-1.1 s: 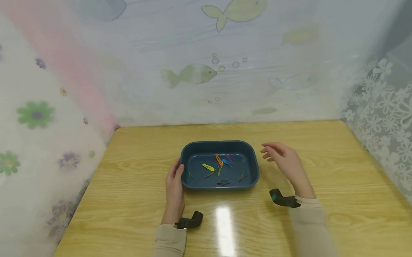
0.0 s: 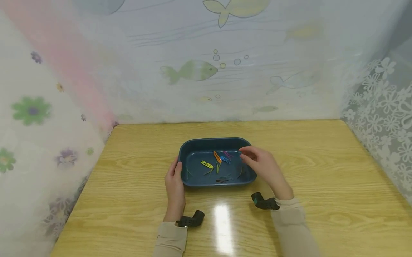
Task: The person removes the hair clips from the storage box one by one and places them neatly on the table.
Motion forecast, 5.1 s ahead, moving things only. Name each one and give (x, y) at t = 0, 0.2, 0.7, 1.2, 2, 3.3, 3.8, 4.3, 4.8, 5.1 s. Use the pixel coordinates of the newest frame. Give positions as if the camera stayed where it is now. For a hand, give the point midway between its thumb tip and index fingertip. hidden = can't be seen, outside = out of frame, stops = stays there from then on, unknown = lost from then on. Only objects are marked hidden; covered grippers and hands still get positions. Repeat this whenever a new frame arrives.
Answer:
red hair clip: (221, 181) (221, 181) (221, 181) (221, 180) (220, 178) (225, 158) (241, 153) (250, 152) (251, 150) (258, 147)
right hand: (238, 154) (232, 158) (222, 173) (218, 181) (218, 173) (226, 159) (238, 152) (248, 145) (251, 145) (258, 144)

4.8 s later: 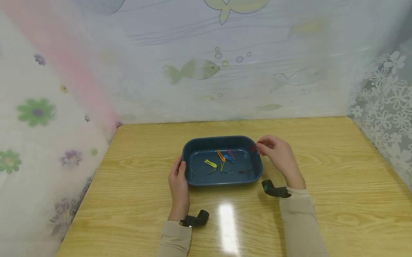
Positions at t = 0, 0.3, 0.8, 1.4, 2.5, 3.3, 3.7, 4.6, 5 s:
red hair clip: (254, 148) (261, 146) (269, 145) (270, 150) (267, 152) (266, 151) (269, 153) stops
right hand: (255, 144) (262, 142) (272, 143) (272, 147) (271, 151) (270, 149) (271, 145) (255, 143) (245, 152)

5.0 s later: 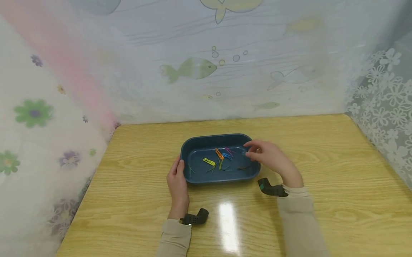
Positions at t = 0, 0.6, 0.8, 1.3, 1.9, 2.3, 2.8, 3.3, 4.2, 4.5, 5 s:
brown hair clip: (244, 168) (244, 168) hidden hidden hidden hidden hidden (236, 152) (254, 142) (262, 140) (267, 142)
right hand: (243, 150) (237, 156) (234, 159) (232, 164) (230, 163) (229, 163) (230, 156) (233, 148) (254, 136) (262, 135) (268, 137)

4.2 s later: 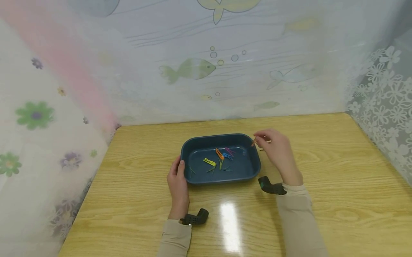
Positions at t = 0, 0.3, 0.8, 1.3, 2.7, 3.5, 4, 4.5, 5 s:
brown hair clip: (254, 141) (261, 140) (266, 142) (269, 143) (269, 146) stops
right hand: (254, 136) (261, 135) (267, 136) (271, 139) (273, 147) (273, 145) (276, 141) (272, 139) (263, 135)

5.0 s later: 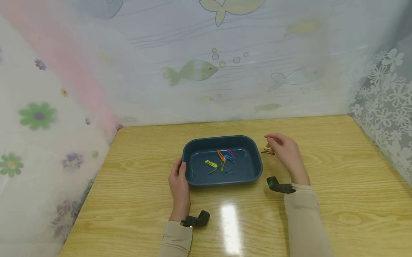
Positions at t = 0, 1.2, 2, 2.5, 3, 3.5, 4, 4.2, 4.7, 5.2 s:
light blue hair clip: (229, 171) (229, 171) (229, 171) hidden hidden hidden (227, 169) (226, 169) (226, 164) (228, 160)
right hand: (264, 137) (236, 146) (222, 159) (223, 164) (223, 167) (225, 169) (227, 170) (226, 168) (227, 165) (229, 161)

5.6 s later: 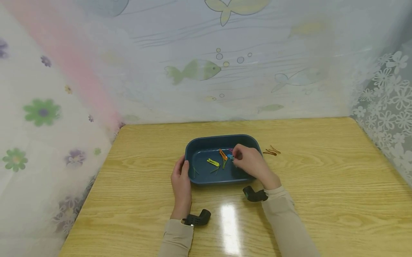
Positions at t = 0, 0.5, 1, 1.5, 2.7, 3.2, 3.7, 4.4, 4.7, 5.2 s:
light blue hair clip: (232, 157) (235, 153) (243, 147) (252, 148) (271, 143) (275, 144) (280, 145) stops
right hand: (232, 158) (234, 151) (241, 146) (250, 142) (273, 137) (278, 139) (283, 142) (287, 146) stops

